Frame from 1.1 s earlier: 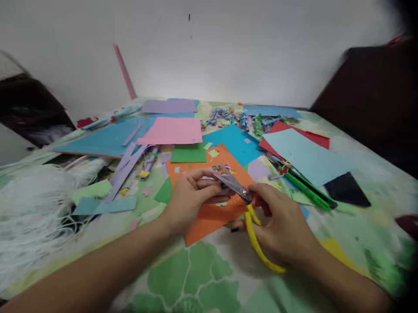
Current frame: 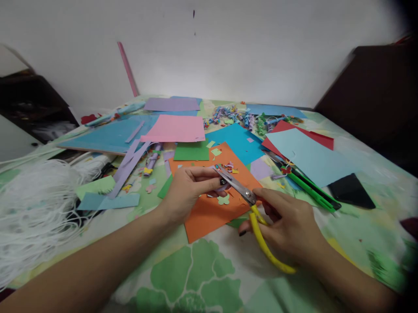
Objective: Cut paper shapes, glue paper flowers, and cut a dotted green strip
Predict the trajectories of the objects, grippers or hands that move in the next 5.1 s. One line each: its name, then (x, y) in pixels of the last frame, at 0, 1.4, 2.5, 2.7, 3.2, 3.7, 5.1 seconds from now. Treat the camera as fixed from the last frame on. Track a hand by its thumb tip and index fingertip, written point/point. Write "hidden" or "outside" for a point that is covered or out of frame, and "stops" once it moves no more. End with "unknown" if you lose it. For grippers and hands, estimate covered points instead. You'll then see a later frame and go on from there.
left hand: (227, 182)/(227, 178) (231, 185)/(229, 180) (228, 186)/(223, 177) (227, 184)/(222, 174) (224, 182)/(216, 169) (220, 176)/(207, 163) (220, 183)/(206, 167)

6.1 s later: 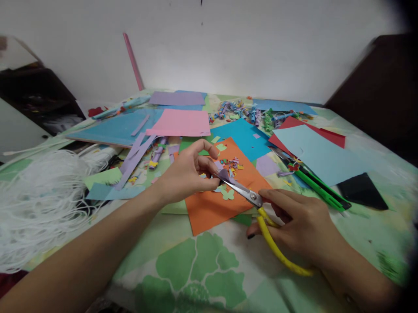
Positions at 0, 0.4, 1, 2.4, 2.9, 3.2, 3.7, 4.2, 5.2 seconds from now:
yellow and red handled scissors: (261, 210) (261, 209) (263, 209) (266, 218) (266, 218) (266, 216) (280, 223) (283, 222) (272, 223)
small purple paper cutout: (222, 172) (222, 171) (222, 170) (217, 173) (217, 173) (220, 175) (227, 186) (230, 185) (229, 173)
left hand: (222, 184)/(217, 160) (221, 184)/(217, 162) (221, 182)/(217, 162) (221, 195)/(230, 172) (221, 195)/(230, 173) (222, 191)/(229, 171) (226, 200)/(237, 184) (232, 200)/(237, 177) (237, 188)/(230, 165)
right hand: (252, 219)/(257, 203) (249, 221)/(256, 202) (249, 223)/(254, 200) (255, 245)/(256, 225) (253, 248)/(264, 231) (253, 243)/(259, 227) (297, 262)/(263, 233) (308, 246)/(267, 238) (294, 252)/(259, 232)

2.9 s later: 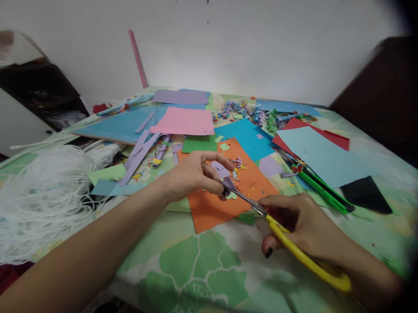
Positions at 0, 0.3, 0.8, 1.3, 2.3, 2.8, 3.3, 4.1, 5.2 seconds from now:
yellow and red handled scissors: (269, 218) (270, 216) (285, 224) (289, 222) (277, 223) (276, 222) (274, 214) stops
small purple paper cutout: (222, 172) (225, 174) (232, 185) (236, 184) (235, 172) (236, 171) (239, 165) stops
left hand: (225, 194)/(235, 173) (227, 190)/(233, 171) (231, 199)/(242, 183) (238, 199)/(243, 177) (242, 187)/(237, 164) (242, 185)/(238, 161) (233, 162)/(234, 172) (236, 165)/(235, 175) (241, 171)/(235, 178)
right hand: (256, 247)/(267, 231) (257, 243)/(262, 227) (303, 262)/(266, 233) (316, 246)/(272, 238) (301, 252)/(263, 232) (311, 257)/(273, 236) (282, 248)/(256, 222) (258, 251)/(263, 224) (250, 239)/(262, 221)

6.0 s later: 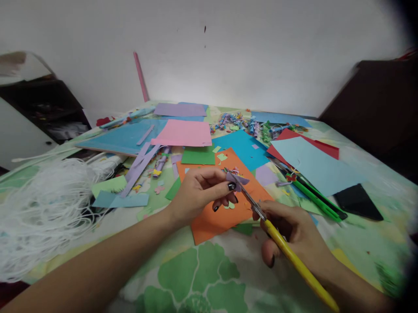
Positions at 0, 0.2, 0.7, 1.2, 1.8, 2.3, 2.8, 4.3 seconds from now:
small purple paper cutout: (235, 181) (235, 181) (235, 183) (237, 184) (232, 185) (234, 186) (233, 187) (227, 183)
left hand: (235, 186)/(234, 191) (234, 185)/(234, 188) (235, 186)/(234, 192) (235, 187)/(234, 191) (229, 186)/(230, 189) (234, 187)/(233, 192) (232, 187)/(234, 188) (226, 182)/(226, 182)
right hand: (248, 252)/(261, 233) (249, 253)/(259, 232) (247, 251)/(258, 232) (247, 248)/(264, 234) (246, 248)/(266, 237) (244, 246)/(260, 232) (244, 247)/(263, 233) (254, 243)/(268, 237)

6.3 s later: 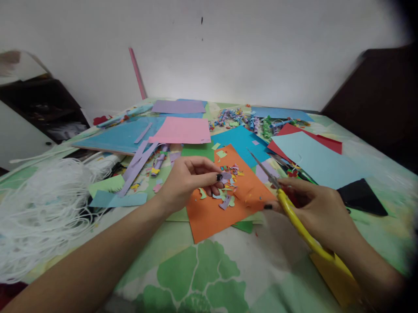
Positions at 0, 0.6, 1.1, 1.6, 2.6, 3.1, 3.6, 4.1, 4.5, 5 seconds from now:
yellow and red handled scissors: (281, 193) (285, 177) (296, 183) stops
small purple paper cutout: (225, 177) (238, 187) (251, 202) (251, 205) (264, 194) (246, 201) (244, 202) (255, 239) (268, 241) (269, 243)
light green paper butterfly: (229, 201) (229, 201) (229, 201) (229, 201) (229, 201) (229, 201) (223, 198) (221, 199) (218, 189) (209, 168)
left hand: (222, 177)/(222, 175) (242, 190)/(237, 188) (255, 206)/(250, 204) (256, 209)/(253, 209) (233, 192)/(227, 188) (216, 198)/(222, 197) (220, 200)/(224, 196) (219, 202)/(217, 195) (216, 191)/(212, 194) (214, 166)/(207, 168)
right hand: (267, 201)/(271, 188) (282, 183)/(273, 179) (260, 200)/(254, 200) (257, 204)/(250, 205) (272, 194)/(271, 196) (254, 201)/(251, 202) (255, 206)/(245, 198) (272, 238)/(256, 236) (291, 243)/(278, 240) (296, 158)/(299, 158)

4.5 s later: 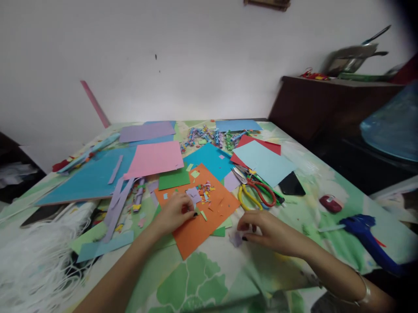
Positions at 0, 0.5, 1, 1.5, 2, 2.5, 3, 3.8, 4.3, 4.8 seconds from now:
light green paper butterfly: (195, 209) (184, 196) (201, 206) hidden hidden hidden (203, 237) (223, 239) stops
wire sprig with red and yellow paper shapes: (250, 173) (249, 172) (252, 175) (253, 171) (253, 164) (296, 166) (272, 202) (240, 252) stops
left hand: (194, 211)/(191, 215) (187, 194)/(183, 195) (201, 206)/(198, 207) (245, 220)/(252, 222) (248, 214)/(255, 216) (255, 216)/(259, 220) (199, 241)/(198, 236) (215, 243)/(216, 243) (213, 254)/(214, 256) (221, 257)/(223, 260)
right hand: (246, 236)/(239, 236) (250, 166)/(253, 165) (252, 166)/(254, 167) (253, 162)/(257, 165) (256, 150)/(253, 150) (298, 149)/(299, 149) (228, 265)/(222, 275) (337, 247)/(348, 240) (356, 243)/(375, 244) (366, 241)/(377, 239)

